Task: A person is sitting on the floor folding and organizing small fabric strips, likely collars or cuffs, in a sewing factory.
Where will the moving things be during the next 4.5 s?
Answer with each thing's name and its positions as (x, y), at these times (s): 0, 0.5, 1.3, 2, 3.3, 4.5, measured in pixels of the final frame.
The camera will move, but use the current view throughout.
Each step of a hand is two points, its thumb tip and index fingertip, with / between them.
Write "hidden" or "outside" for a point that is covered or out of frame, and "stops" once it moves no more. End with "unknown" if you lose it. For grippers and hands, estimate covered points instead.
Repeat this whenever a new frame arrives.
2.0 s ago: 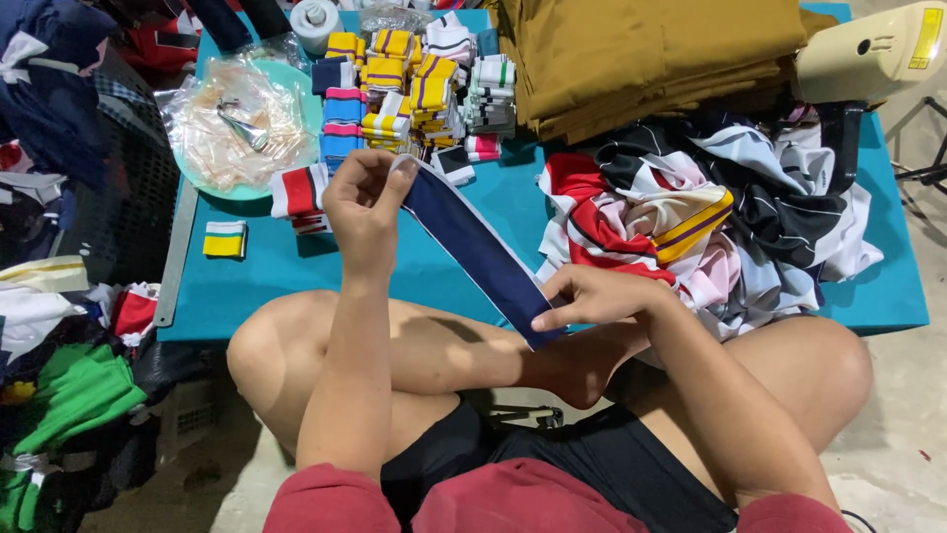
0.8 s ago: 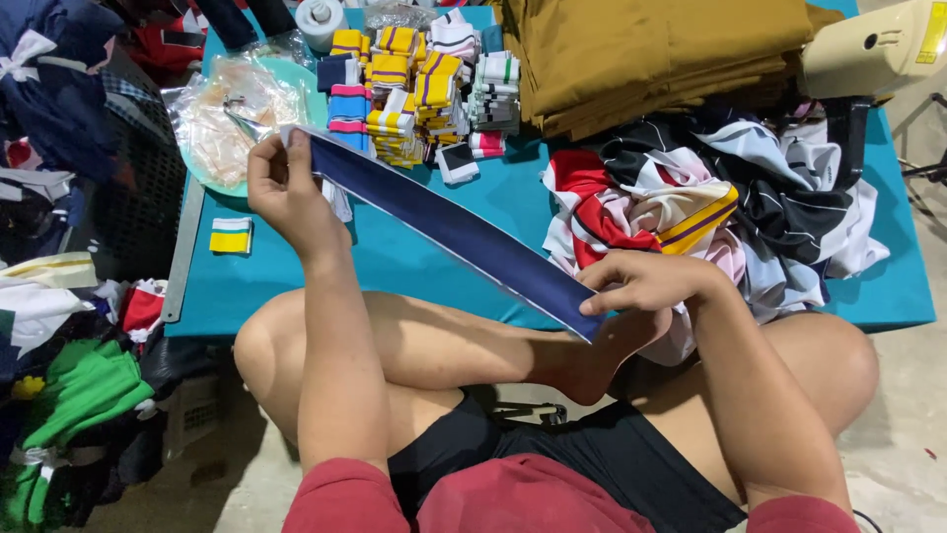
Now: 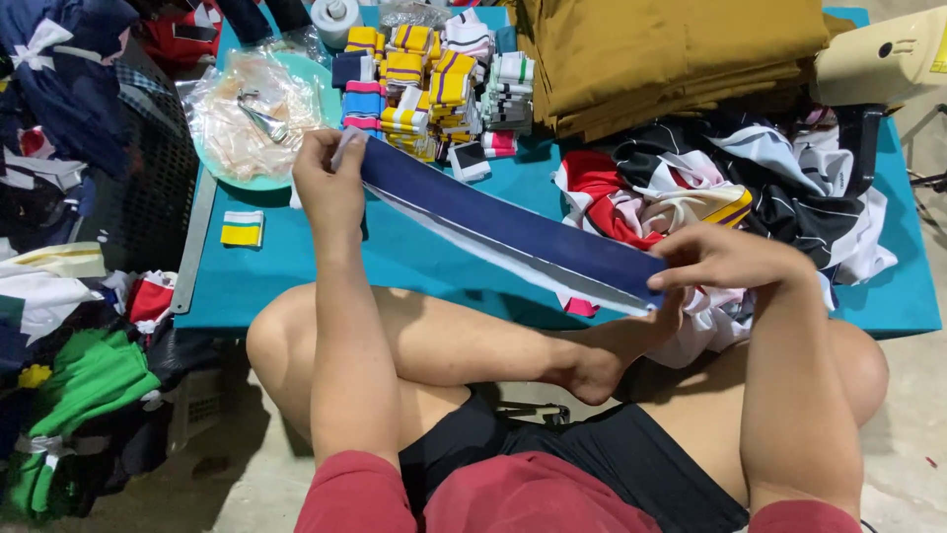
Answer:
navy blue fabric strip with white edges: (503, 232) (517, 203) (515, 187) (536, 204) (564, 250) (569, 242)
left hand: (358, 136)/(354, 142) (330, 126)/(328, 131) (319, 127)/(317, 131) (412, 153)/(407, 159) (563, 233)/(561, 233) (561, 242)/(572, 228)
right hand: (648, 284)/(656, 295) (681, 266)/(672, 277) (697, 242)/(690, 247) (668, 219)/(664, 220) (573, 233)/(567, 228) (575, 230)/(584, 225)

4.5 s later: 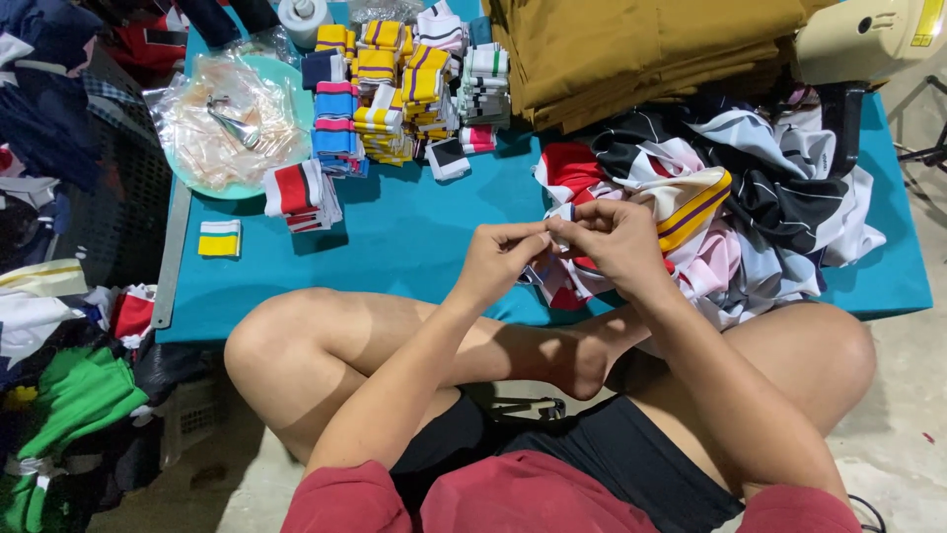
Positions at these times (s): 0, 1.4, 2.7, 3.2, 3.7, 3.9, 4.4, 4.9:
navy blue fabric strip with white edges: (550, 237) (535, 198) (543, 216) (540, 237) (543, 238) (548, 237) (547, 237) (553, 219)
left hand: (543, 237)/(553, 221) (465, 182)/(460, 187) (499, 196)/(492, 200) (534, 231)/(532, 236) (524, 228)/(539, 233) (536, 234)/(542, 228) (539, 232)/(543, 230) (528, 215)/(517, 223)
right hand: (555, 224)/(564, 219) (622, 202)/(626, 193) (591, 206)/(593, 204) (549, 233)/(552, 228) (552, 231)/(551, 226) (554, 232)/(554, 229) (544, 229)/(549, 227) (568, 210)/(574, 203)

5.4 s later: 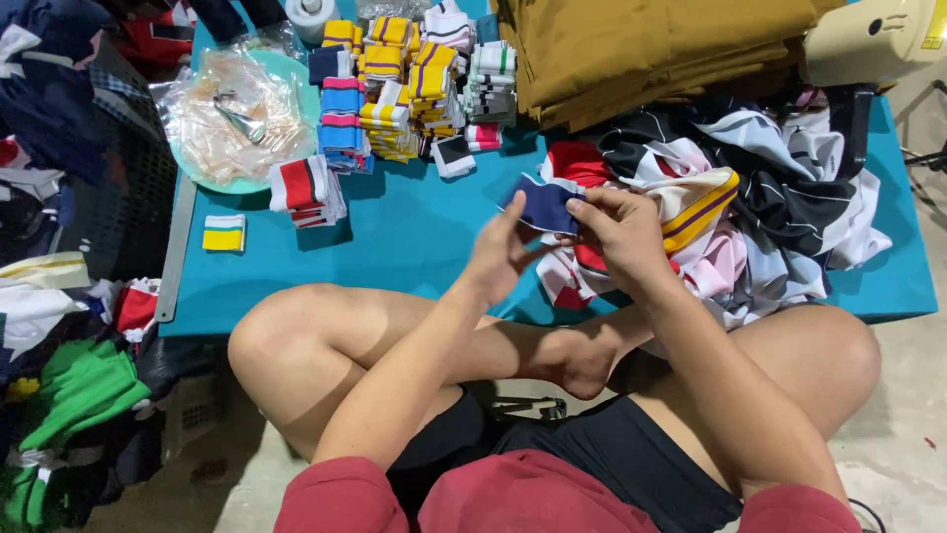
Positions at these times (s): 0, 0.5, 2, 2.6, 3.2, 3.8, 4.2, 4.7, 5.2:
navy blue fabric strip with white edges: (547, 206) (538, 212) (545, 237) (537, 223) (546, 236) stops
left hand: (524, 186)/(557, 199) (512, 197)/(512, 198) (536, 231)/(531, 241) (492, 214)/(498, 226) (530, 227)/(529, 235) (532, 233)/(535, 231) (537, 231)/(538, 231) (530, 227)/(528, 222) (540, 245)/(537, 232)
right hand: (570, 199)/(571, 198) (575, 213)/(575, 205) (550, 231)/(556, 222) (574, 219)/(577, 208) (558, 226)/(561, 217) (553, 235)/(551, 223) (550, 235)/(552, 225) (563, 243)/(537, 228) (567, 237)/(541, 229)

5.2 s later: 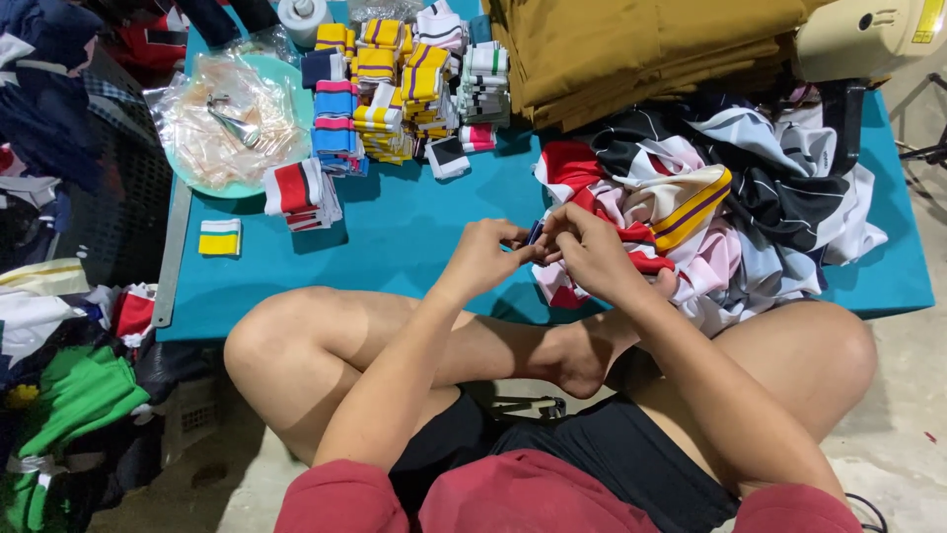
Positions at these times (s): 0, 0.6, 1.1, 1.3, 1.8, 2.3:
navy blue fabric strip with white edges: (534, 235) (529, 252) (529, 250) (535, 219) (527, 215) (488, 234)
left hand: (535, 247)/(532, 233) (513, 239)/(524, 230) (527, 224)/(531, 232) (533, 212)/(521, 193) (523, 214)/(521, 205) (484, 228)/(481, 182)
right hand: (562, 238)/(536, 230) (535, 244)/(521, 225) (540, 245)/(534, 227) (551, 220)/(550, 199) (538, 223)/(540, 199) (517, 223)/(530, 175)

